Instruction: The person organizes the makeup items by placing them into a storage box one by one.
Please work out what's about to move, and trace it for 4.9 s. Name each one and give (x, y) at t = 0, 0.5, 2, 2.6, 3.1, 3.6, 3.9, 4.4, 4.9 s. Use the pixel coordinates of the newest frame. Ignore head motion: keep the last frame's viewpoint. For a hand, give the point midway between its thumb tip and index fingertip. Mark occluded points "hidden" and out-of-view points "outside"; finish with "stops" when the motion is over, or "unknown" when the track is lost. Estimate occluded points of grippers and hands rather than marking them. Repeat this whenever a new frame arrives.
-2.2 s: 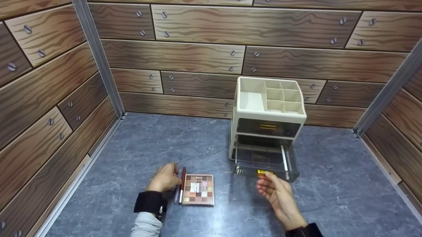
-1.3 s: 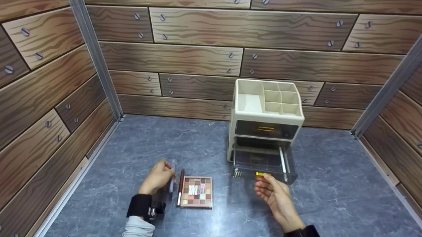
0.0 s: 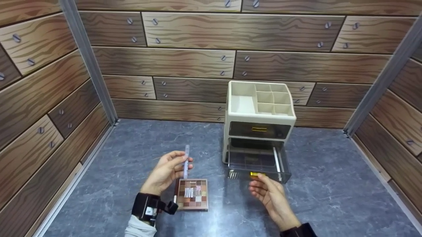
lavender makeup pen: (187, 162) (217, 156) (248, 154) (269, 160) stops
left hand: (195, 157) (223, 154) (254, 154) (258, 153) (242, 148) (206, 154) (195, 160) (185, 177) (184, 183)

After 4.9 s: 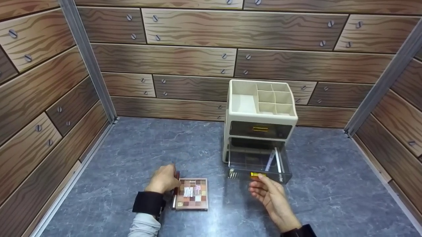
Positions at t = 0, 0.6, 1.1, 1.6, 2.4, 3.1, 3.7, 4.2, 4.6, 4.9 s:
red makeup pencil with silver cap: (176, 190) (176, 189) (176, 184) (182, 171) (205, 167) (227, 160) (243, 156) (248, 155) (252, 158) (256, 158)
left hand: (184, 182) (185, 184) (184, 179) (190, 165) (212, 161) (232, 158) (248, 154) (253, 155) (255, 156) (259, 158)

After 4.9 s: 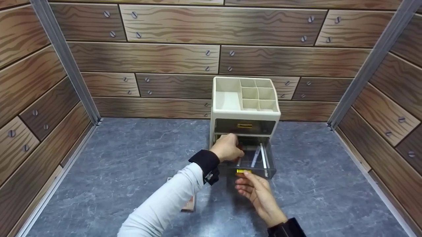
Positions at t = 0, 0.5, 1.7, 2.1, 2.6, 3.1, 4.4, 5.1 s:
red makeup pencil with silver cap: (240, 155) (244, 155) (252, 156) (252, 156) (252, 156) (252, 156) hidden hidden
smoky clear drawer with gold handle: (244, 159) (244, 159) (244, 159) (244, 159) (244, 159) (245, 159) (242, 149) (242, 142)
left hand: (244, 155) (248, 156) (250, 135) (235, 108) (223, 96) (224, 100) stops
right hand: (247, 174) (247, 174) (247, 174) (247, 174) (247, 174) (247, 174) (244, 158) (244, 144)

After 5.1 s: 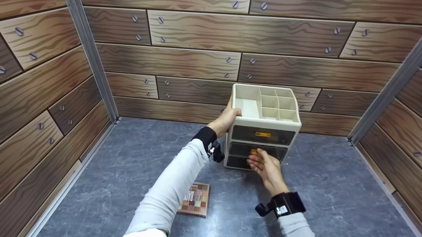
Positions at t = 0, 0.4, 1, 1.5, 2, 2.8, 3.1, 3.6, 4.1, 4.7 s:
smoky clear drawer with gold handle: (251, 164) (251, 164) (254, 164) (253, 164) (253, 168) (255, 176) (256, 180) stops
left hand: (243, 108) (242, 106) (242, 106) (242, 106) (242, 106) (243, 107) (243, 106) (242, 106) (236, 110) (229, 145)
right hand: (260, 153) (256, 159) (257, 164) (256, 163) (255, 172) (257, 185) (259, 191) stops

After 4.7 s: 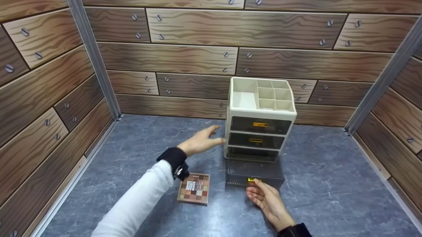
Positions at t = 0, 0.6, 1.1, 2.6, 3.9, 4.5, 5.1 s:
square eyeshadow palette: (194, 188) (194, 188) (196, 189) (211, 171) (240, 162) (248, 162) (255, 162)
left hand: (228, 136) (207, 188) (202, 190) (216, 175) (243, 167) (253, 166) (258, 166)

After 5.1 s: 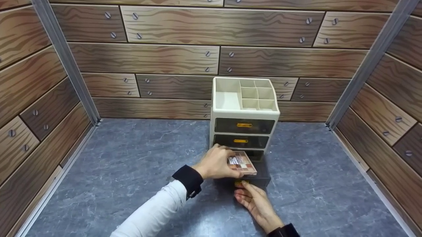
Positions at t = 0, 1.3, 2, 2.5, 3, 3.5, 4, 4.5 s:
left hand: (244, 167) (243, 173) (248, 158) (232, 114) (221, 94) (225, 97) (227, 101) (224, 101)

